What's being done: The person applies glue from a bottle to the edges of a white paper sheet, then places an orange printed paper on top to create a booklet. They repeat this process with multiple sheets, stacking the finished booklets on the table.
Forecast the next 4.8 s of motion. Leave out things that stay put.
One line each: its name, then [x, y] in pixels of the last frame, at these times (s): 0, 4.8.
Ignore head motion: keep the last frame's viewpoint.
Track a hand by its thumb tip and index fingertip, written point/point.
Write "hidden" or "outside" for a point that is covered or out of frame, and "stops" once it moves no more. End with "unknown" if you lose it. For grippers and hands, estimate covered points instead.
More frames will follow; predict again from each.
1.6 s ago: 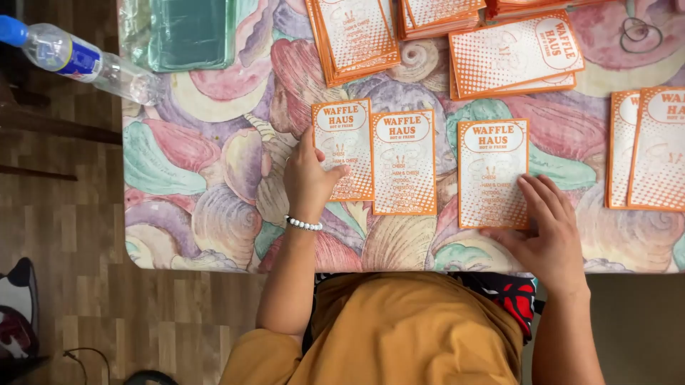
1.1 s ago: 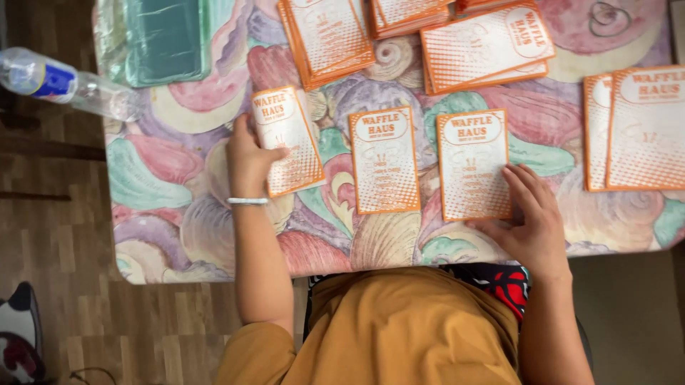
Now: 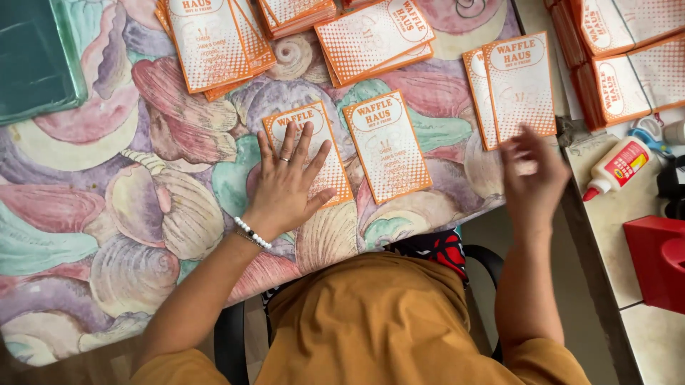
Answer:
left hand: [338, 189]/[332, 141] [325, 136]/[330, 129]

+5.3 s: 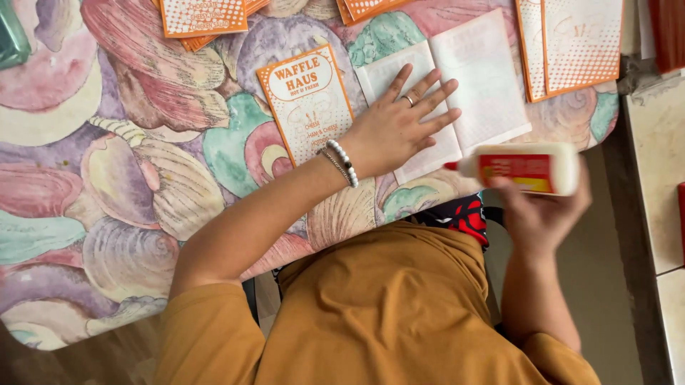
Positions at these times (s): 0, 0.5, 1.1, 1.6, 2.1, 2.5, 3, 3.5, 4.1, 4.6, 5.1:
orange and white Waffle Haus paper sleeve: [445, 98] [445, 98] [445, 98] [445, 98] [445, 98] [445, 98] [445, 98] [445, 98] [445, 98] [447, 93] [430, 125]
white glue bottle with red tip: [519, 169] [461, 181] [490, 178] [517, 171] [533, 170] [507, 179] [549, 166] [476, 184] [542, 165] [595, 168] [605, 144]
left hand: [435, 138]/[459, 109] [406, 171]/[440, 126] [406, 169]/[441, 125] [403, 169]/[441, 124] [404, 170]/[440, 123] [402, 170]/[441, 123] [402, 171]/[440, 122] [405, 172]/[441, 122] [403, 169]/[440, 122] [422, 160]/[444, 116] [444, 177]/[441, 134]
right hand: [498, 175]/[547, 162] [443, 178]/[480, 169] [469, 172]/[525, 174] [502, 166]/[561, 173] [519, 164]/[577, 178] [495, 173]/[555, 183] [533, 158]/[598, 175] [461, 178]/[521, 176] [530, 157]/[589, 171] [591, 155]/[606, 164] [612, 133]/[611, 136]

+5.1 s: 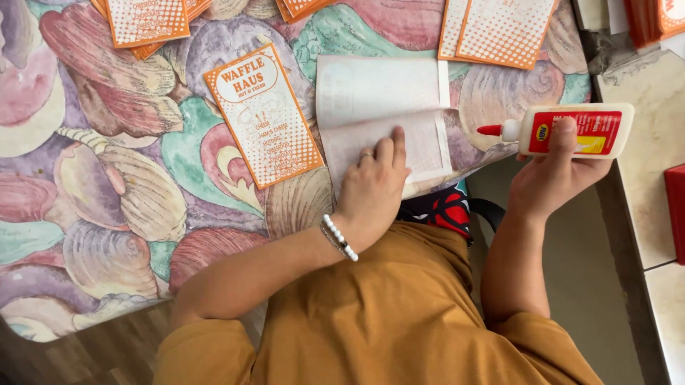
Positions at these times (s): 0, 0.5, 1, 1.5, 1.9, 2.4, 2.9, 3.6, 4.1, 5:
orange and white Waffle Haus paper sleeve: [383, 120] [388, 151] [379, 115] stops
white glue bottle with red tip: [567, 132] [541, 36] [519, 165] [390, 202] [409, 198] [408, 202] [446, 190] [417, 202] [465, 182] [518, 161]
left hand: [407, 172]/[398, 129] [397, 179]/[420, 151] [395, 165]/[415, 133] [370, 191]/[391, 143] stops
right hand: [570, 119]/[575, 123] [545, 17]/outside [527, 151]/[537, 161] [403, 200]/[440, 187] [430, 194]/[483, 189] [437, 196]/[489, 199] [479, 182]/[527, 194] [447, 192]/[502, 192] [503, 171]/[553, 188] [547, 148]/[578, 151]

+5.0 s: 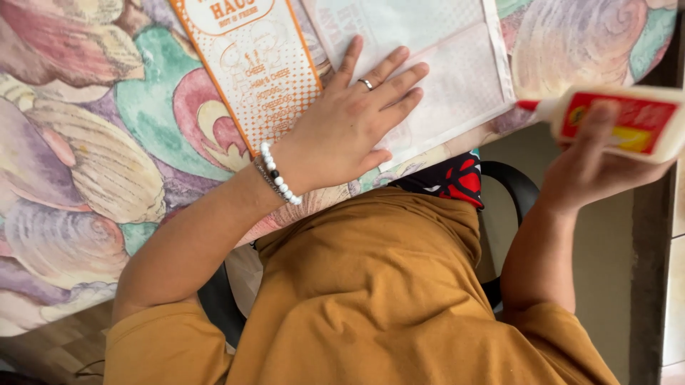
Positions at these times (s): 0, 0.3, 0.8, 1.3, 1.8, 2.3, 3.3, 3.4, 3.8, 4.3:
orange and white Waffle Haus paper sleeve: [412, 56] [412, 56] [409, 58] [410, 65] [411, 63] [451, 91] [471, 125] [468, 132] [470, 136] [465, 140]
white glue bottle with red tip: [613, 123] outside outside outside stops
left hand: [386, 154]/[418, 95] [389, 75]/[395, 11] [361, 50]/outside [377, 67]/outside [376, 71]/outside [405, 82]/[401, 75] [455, 152]/[436, 123] [467, 158]/[441, 101] [453, 106]/[455, 84] [438, 112]/[442, 94]
right hand: [618, 104]/[653, 107] outside outside unknown

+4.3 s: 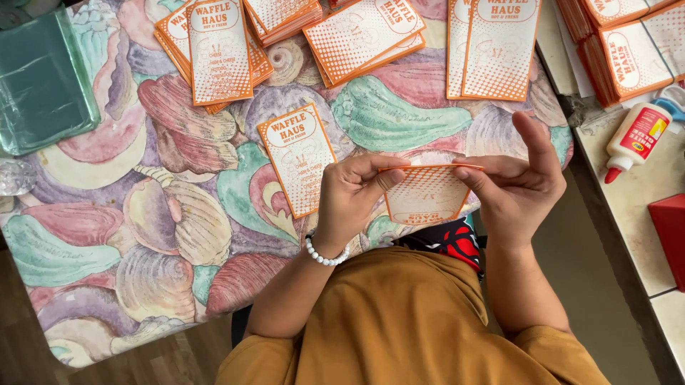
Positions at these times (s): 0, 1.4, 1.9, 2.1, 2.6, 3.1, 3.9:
orange and white Waffle Haus paper sleeve: [428, 192] [414, 176] [422, 174] [433, 176] [444, 168] [450, 169] [446, 163]
left hand: [403, 171]/[406, 163] [396, 168]/[396, 165] [369, 172]/[358, 133] [403, 153]/[400, 149] [376, 151]/[376, 143] [380, 153]/[380, 145] [379, 145]/[379, 141]
right hand: [458, 167]/[521, 117] [422, 158]/[460, 98] [446, 175]/[484, 92] [460, 179]/[492, 91] [511, 145]/[579, 93] [516, 143]/[592, 90] [506, 132]/[544, 91]

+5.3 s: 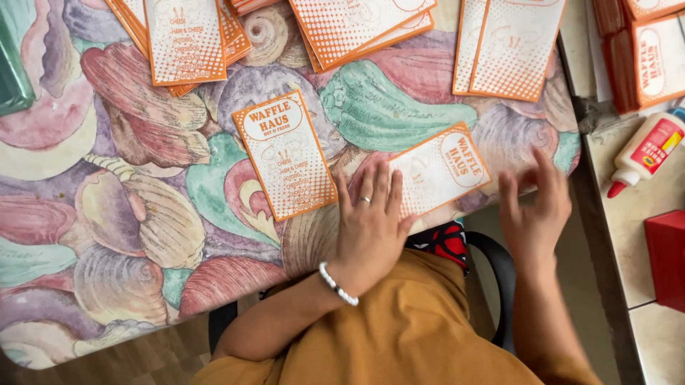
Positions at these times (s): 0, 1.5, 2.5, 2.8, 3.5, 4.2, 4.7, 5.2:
orange and white Waffle Haus paper sleeve: [285, 155] [402, 138] [391, 143] [387, 138] stops
white glue bottle with red tip: [650, 148] [650, 148] [650, 148] [650, 148] [608, 168] [400, 217] [399, 220] [397, 223]
left hand: [416, 216]/[400, 172] [410, 190]/[413, 158] [374, 184]/[381, 162] [378, 185]/[398, 160] [379, 189]/[400, 155] [364, 201]/[391, 167] stops
right hand: [502, 175]/[527, 150] [435, 182]/[466, 144] [473, 92]/[462, 91] [571, 116]/[602, 105] [618, 152]/[624, 157] [380, 208]/[396, 202] [381, 209]/[402, 206] [378, 211]/[398, 208]

